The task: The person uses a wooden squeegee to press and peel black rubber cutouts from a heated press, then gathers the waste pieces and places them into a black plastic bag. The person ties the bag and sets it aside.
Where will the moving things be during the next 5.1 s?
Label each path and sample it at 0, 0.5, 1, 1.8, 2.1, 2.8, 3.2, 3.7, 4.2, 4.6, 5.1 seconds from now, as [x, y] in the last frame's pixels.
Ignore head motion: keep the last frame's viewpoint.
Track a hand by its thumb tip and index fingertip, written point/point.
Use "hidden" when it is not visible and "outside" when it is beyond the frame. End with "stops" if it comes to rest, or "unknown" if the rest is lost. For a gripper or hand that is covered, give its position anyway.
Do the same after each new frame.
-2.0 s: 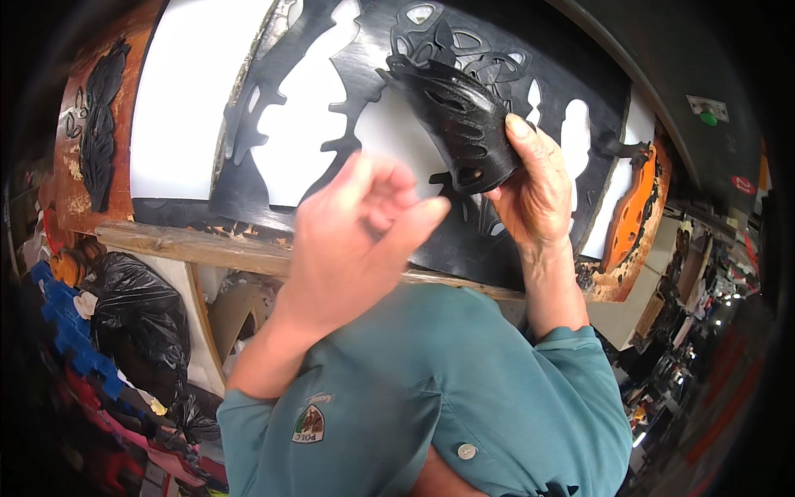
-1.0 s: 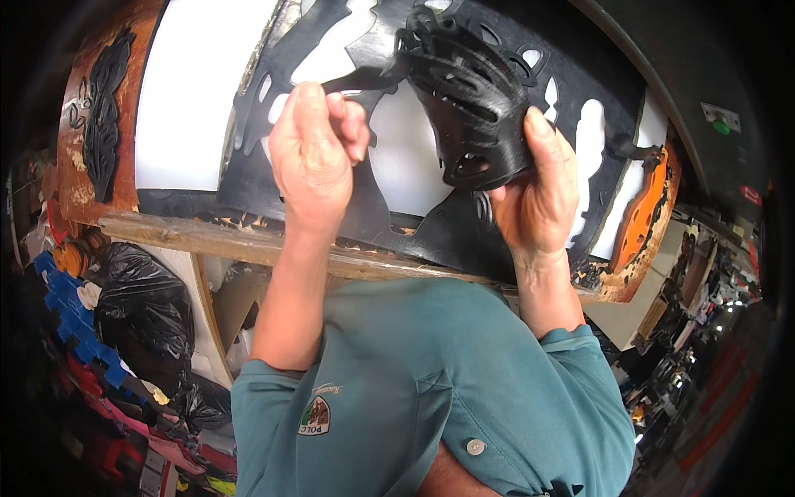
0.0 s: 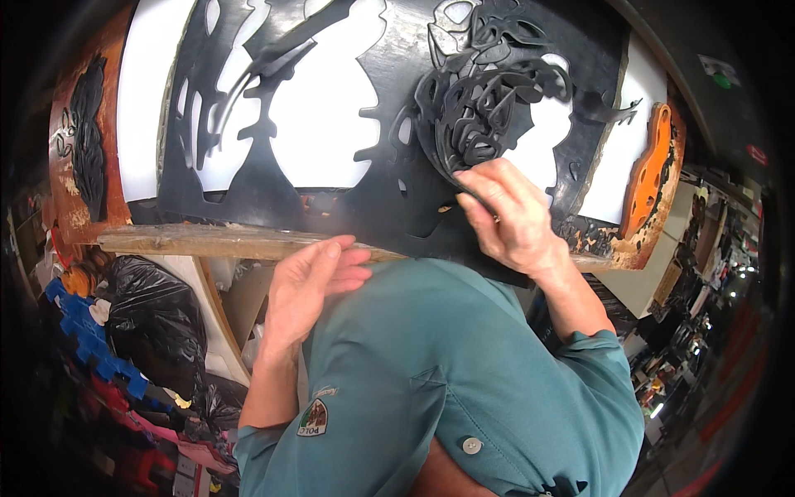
large black rubber sheet: [397, 112] [397, 112] [395, 116] [404, 49] stops
bunch of black rubber cutouts: [478, 106] [476, 108] [462, 129] [493, 123] [492, 113] [501, 112] [702, 138] [340, 85] hidden [85, 133] [84, 130]
black rubber scrap strip: hidden hidden hidden hidden hidden [391, 104] [391, 55] [261, 55] [261, 55] [261, 55] hidden
left hand: [333, 242]/[351, 240] [269, 257]/[277, 231] [388, 229]/[409, 209] [469, 218]/[445, 199] [518, 198]/[476, 174] [327, 117]/[362, 113] [282, 101]/[311, 127] [347, 178]/[380, 156] unknown
right hand: [461, 199]/[461, 176] [463, 192]/[463, 175] [446, 238]/[445, 210] [545, 162]/[508, 160] [539, 154]/[490, 135] [578, 134]/[543, 128] [749, 208]/[747, 188] [368, 221]/[348, 194] [458, 92]/[452, 86] [466, 99]/[462, 93] [526, 103]/[520, 95]

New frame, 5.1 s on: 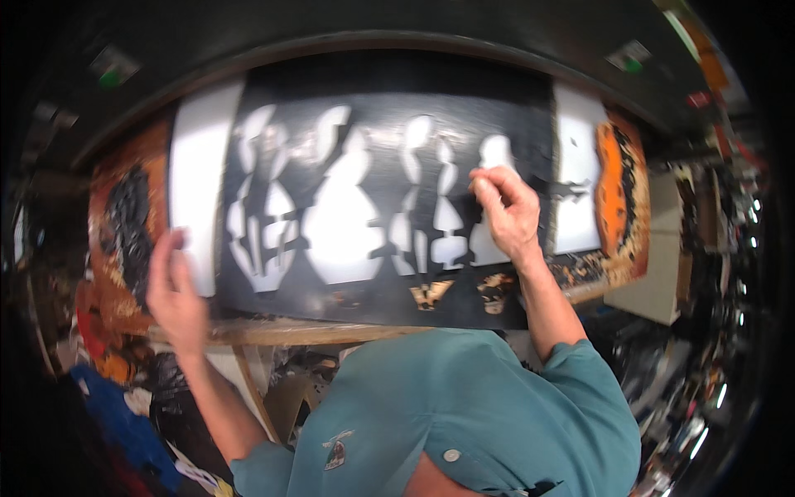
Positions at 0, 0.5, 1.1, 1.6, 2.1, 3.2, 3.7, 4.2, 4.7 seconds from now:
orange wooden cutting die: [610, 186] [605, 176] [619, 187] [634, 199] [593, 172] [484, 171] [363, 132] [371, 158] [371, 158]
large black rubber sheet: [388, 174] [419, 164] [467, 143] [459, 171] [499, 189] [418, 185] [464, 156] stops
left hand: [182, 260]/[172, 236] [432, 336]/[460, 289] [473, 324]/[481, 316] [490, 337]/[484, 336] [552, 310]/[556, 299] [320, 199]/[319, 167] [329, 206]/[324, 173] [333, 203]/[326, 170] [357, 280]/[361, 282]
right hand: [481, 184]/[476, 180] [583, 214]/[613, 194] [612, 210]/[618, 180] [656, 220]/[624, 176] [575, 217]/[602, 181] [484, 208]/[492, 145] [360, 204]/[377, 133] [382, 231]/[394, 137] [413, 238]/[426, 166]

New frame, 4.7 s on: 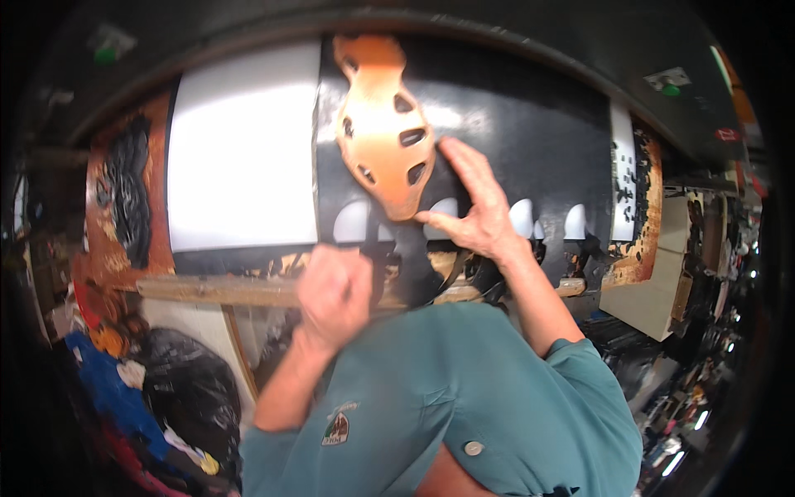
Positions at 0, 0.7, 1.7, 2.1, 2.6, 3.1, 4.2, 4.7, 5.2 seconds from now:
orange wooden cutting die: [385, 128] [372, 170] [372, 170] [405, 32] [408, 22] [457, 6] [455, 27] [448, 27] [447, 75]
large black rubber sheet: [484, 137] [471, 200] [489, 128] [514, 63] [489, 22] [489, 22] [489, 22] [524, 58] [509, 104]
left hand: [358, 255]/[362, 258] [368, 233]/[358, 247] [410, 152]/[405, 147] [413, 150]/[408, 144] [363, 66]/[359, 35] [424, 77]/[409, 33] [386, 62]/[380, 28] [422, 141]/[415, 145] [394, 132]/[384, 145]
right hand: [421, 217]/[443, 142] [671, 173]/[659, 170] unknown

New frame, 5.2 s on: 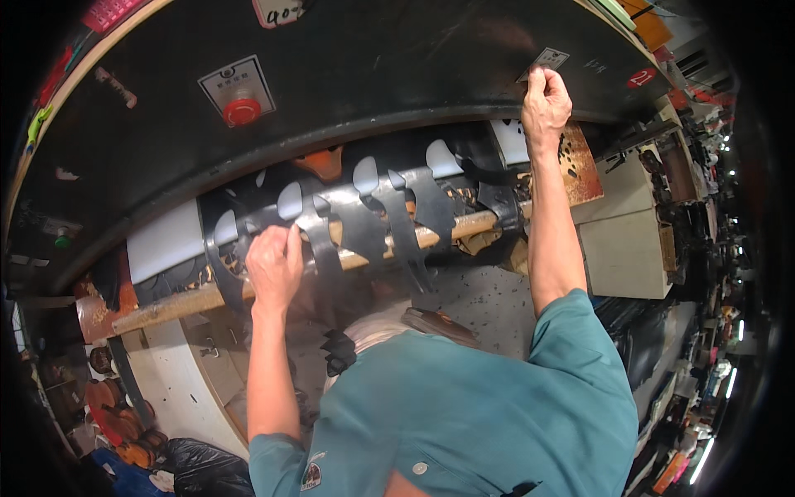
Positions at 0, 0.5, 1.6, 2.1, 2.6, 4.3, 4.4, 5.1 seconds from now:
orange wooden cutting die: [320, 163] hidden [327, 226] [365, 256] [372, 252] [411, 251] [412, 250] hidden
large black rubber sheet: [373, 168] [361, 203] [356, 316] [356, 316] [356, 316] [356, 316] [398, 314] [435, 329]
left hand: [293, 228]/[289, 241] [338, 235]/[331, 238] [374, 361]/[366, 357] [328, 323]/[304, 299] [411, 324]/[397, 312] [384, 391]/[382, 390] [397, 385]/[395, 391] [367, 363]/[361, 371]
right hand: [534, 68]/[528, 76] [429, 189]/[438, 193] [339, 288]/[349, 214] [368, 313]/[360, 245] [389, 300]/[370, 236] [425, 303]/[445, 263] [425, 297]/[445, 259] [538, 282]/[535, 280]

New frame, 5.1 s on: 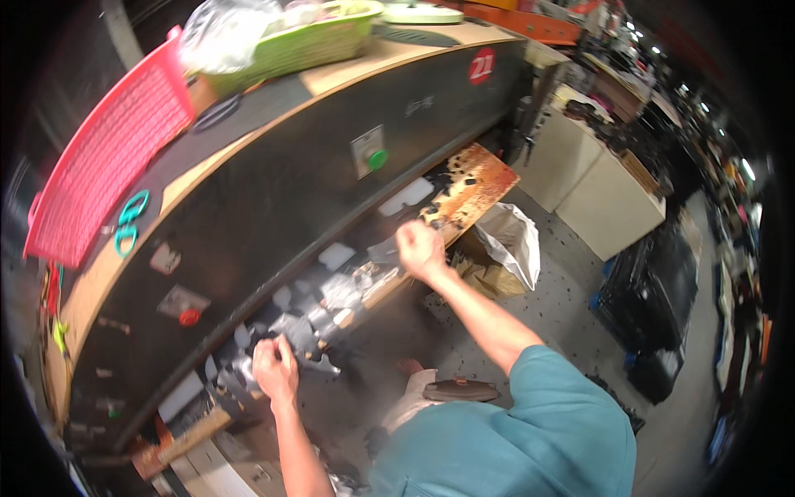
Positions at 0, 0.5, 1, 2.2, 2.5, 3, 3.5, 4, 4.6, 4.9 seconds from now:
orange wooden cutting die: hidden hidden hidden [264, 215] [258, 214] [263, 201] [262, 204] [299, 188] [314, 190] [314, 190]
large black rubber sheet: [323, 298] [319, 285] [307, 287] [267, 251] [235, 231] stops
left hand: [277, 338]/[276, 348] [282, 323]/[279, 320] [319, 308]/[313, 308] [335, 287]/[332, 284] [251, 251]/[248, 240] [272, 244]/[256, 236] [294, 238]/[291, 233] [274, 277]/[279, 281] [285, 259]/[286, 259] [275, 253]/[276, 248]
right hand: [393, 225]/[394, 226] [377, 238]/[379, 241] [363, 262]/[363, 258] [327, 221]/[329, 200] [275, 258]/[273, 217] [279, 218]/[281, 200] [272, 216]/[280, 207] [314, 202]/[317, 185] [300, 243]/[287, 221] [283, 252]/[270, 240]

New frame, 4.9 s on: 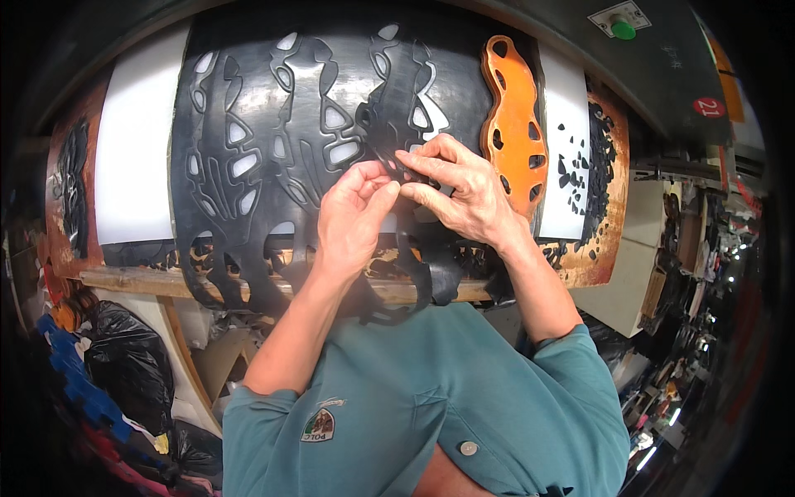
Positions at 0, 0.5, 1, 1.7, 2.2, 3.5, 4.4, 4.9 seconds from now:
small bunch of black rubber cutouts: [397, 124] [396, 130] [297, 140] [301, 109] [307, 145] [314, 104] [657, 24] [223, 132]
black rubber scrap strip: hidden [398, 106] [464, 42] stops
left hand: [396, 186]/[396, 166] [381, 179]/[384, 161] [261, 215]/[263, 196] [280, 252]/[290, 231] [309, 258]/[310, 251] [377, 137]/[340, 150] [271, 185]/[288, 197] [240, 252]/[234, 251]
right hand: [409, 193]/[400, 155] [433, 130]/[422, 132] [574, 71]/[587, 58] [340, 159]/[304, 133] [346, 179]/[321, 149] [380, 105]/[352, 128] outside [239, 174]/[224, 165]

